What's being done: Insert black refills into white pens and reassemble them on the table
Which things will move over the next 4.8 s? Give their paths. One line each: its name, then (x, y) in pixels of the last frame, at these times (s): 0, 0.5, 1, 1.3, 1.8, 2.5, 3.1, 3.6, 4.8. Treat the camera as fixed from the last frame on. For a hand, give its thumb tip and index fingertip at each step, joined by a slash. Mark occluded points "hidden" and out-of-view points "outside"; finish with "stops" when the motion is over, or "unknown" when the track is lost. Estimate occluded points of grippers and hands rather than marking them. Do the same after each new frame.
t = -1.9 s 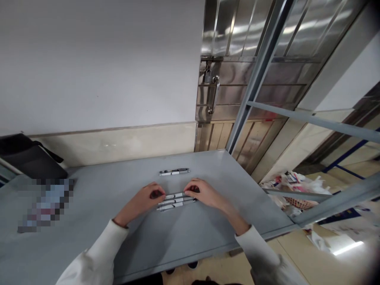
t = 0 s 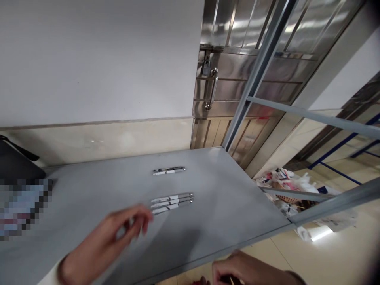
left hand: (148, 207)/(153, 212) (163, 175)/(165, 173) (164, 178)/(166, 178) (165, 177)/(167, 178) (165, 175)/(169, 172) (159, 173)/(166, 175) (159, 172)/(165, 175) (160, 174)/(166, 176) (163, 174)/(167, 174)
right hand: (211, 283)/outside (197, 220)/(198, 233) (186, 167)/(182, 172) (182, 172)/(180, 171) (186, 172)/(184, 177) (188, 173)/(182, 179) (181, 171)/(178, 171) (180, 172)/(178, 173) (186, 167)/(183, 168)

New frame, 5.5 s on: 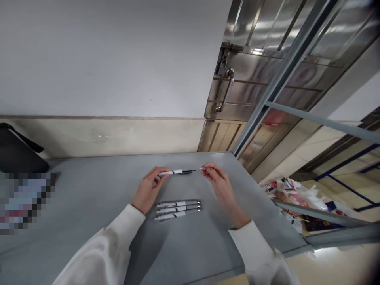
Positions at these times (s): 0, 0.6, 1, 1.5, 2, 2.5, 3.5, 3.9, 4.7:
right hand: (207, 166)/(205, 168) (207, 167)/(205, 169) (205, 168)/(203, 170) (199, 171)/(199, 169) (203, 168)/(202, 167) (206, 166)/(204, 167) (202, 169)/(200, 168) (207, 167)/(204, 167) (200, 169)/(198, 176)

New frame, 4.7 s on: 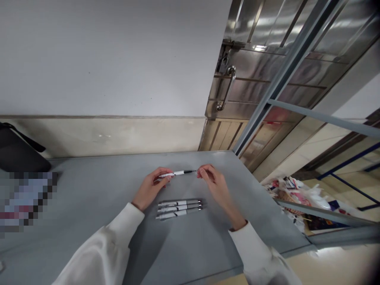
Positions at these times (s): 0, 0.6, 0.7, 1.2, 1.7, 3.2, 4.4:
thin black ink refill: (191, 171) (189, 171) (191, 167) (195, 162) (196, 161) (200, 162) (197, 163)
right hand: (201, 168)/(199, 175) (202, 167)/(200, 175) (205, 165)/(203, 171) (210, 164)/(208, 163) (211, 164)/(209, 163) (216, 161)/(211, 173) (208, 164)/(206, 166)

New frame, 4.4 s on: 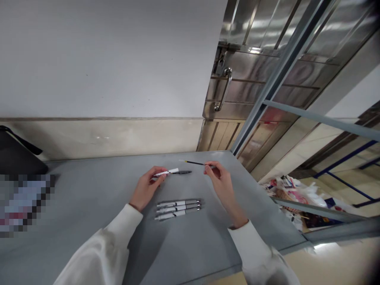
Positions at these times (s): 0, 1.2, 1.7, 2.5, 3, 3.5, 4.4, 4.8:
white pen with grey grip: (170, 172) (175, 174) (176, 176) (173, 172) (178, 176) (179, 178) stops
grey pen grip section: hidden hidden hidden (202, 169) (197, 174) (196, 176) (194, 178) (194, 179)
thin black ink refill: (195, 163) (196, 171) (189, 176) (187, 171) hidden hidden hidden hidden
left hand: (167, 175)/(167, 173) (170, 175)/(172, 175) (173, 178)/(174, 177) (170, 175)/(170, 174) (173, 178)/(174, 177) stops
right hand: (206, 165)/(204, 166) (209, 164)/(209, 179) (195, 172)/(194, 181) (200, 168)/(199, 168) (193, 175)/(192, 176) stops

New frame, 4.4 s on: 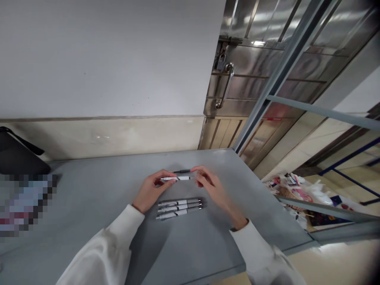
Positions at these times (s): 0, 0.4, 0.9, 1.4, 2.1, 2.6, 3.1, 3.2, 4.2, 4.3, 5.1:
white pen with grey grip: (181, 178) (181, 178) (181, 178) (181, 178) (169, 183) (189, 167) (195, 165) stops
grey pen grip section: (195, 177) (195, 178) (195, 178) (195, 178) (164, 202) (184, 178) (185, 173) stops
left hand: (176, 180)/(177, 178) (176, 180)/(176, 178) (176, 180)/(177, 179) (176, 179)/(176, 178) (171, 173)/(170, 173) (162, 166)/(165, 172) stops
right hand: (195, 173)/(191, 174) (195, 174)/(191, 173) (195, 173)/(191, 174) (195, 173)/(190, 174) (173, 166)/(171, 166) (199, 143)/(198, 154) (210, 148)/(207, 154) (210, 147)/(207, 154) (213, 146)/(212, 149) (212, 146)/(212, 149) (209, 146)/(209, 149)

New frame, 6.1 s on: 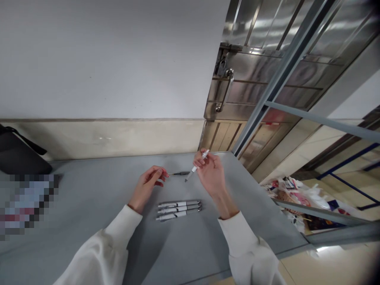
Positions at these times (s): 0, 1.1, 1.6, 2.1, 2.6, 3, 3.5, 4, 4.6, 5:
white pen with grey grip: (196, 166) (182, 185) (179, 198) stops
grey pen grip section: (189, 176) (194, 184) (191, 197) (191, 200) stops
left hand: (164, 168)/(165, 174) (171, 183)/(170, 184) (168, 196)/(166, 198) (167, 199)/(165, 201) (167, 195)/(165, 199) (164, 177)/(166, 177) (166, 174)/(166, 173) (167, 174)/(168, 171) (165, 170)/(166, 180) (165, 170)/(167, 172)
right hand: (206, 151)/(204, 155) (194, 182)/(192, 185) (191, 194)/(189, 197) (191, 195)/(189, 199) (192, 191)/(189, 197) (194, 188)/(192, 197) (197, 184)/(194, 189) (184, 172)/(180, 173) (185, 172)/(181, 174) (181, 173)/(181, 176)

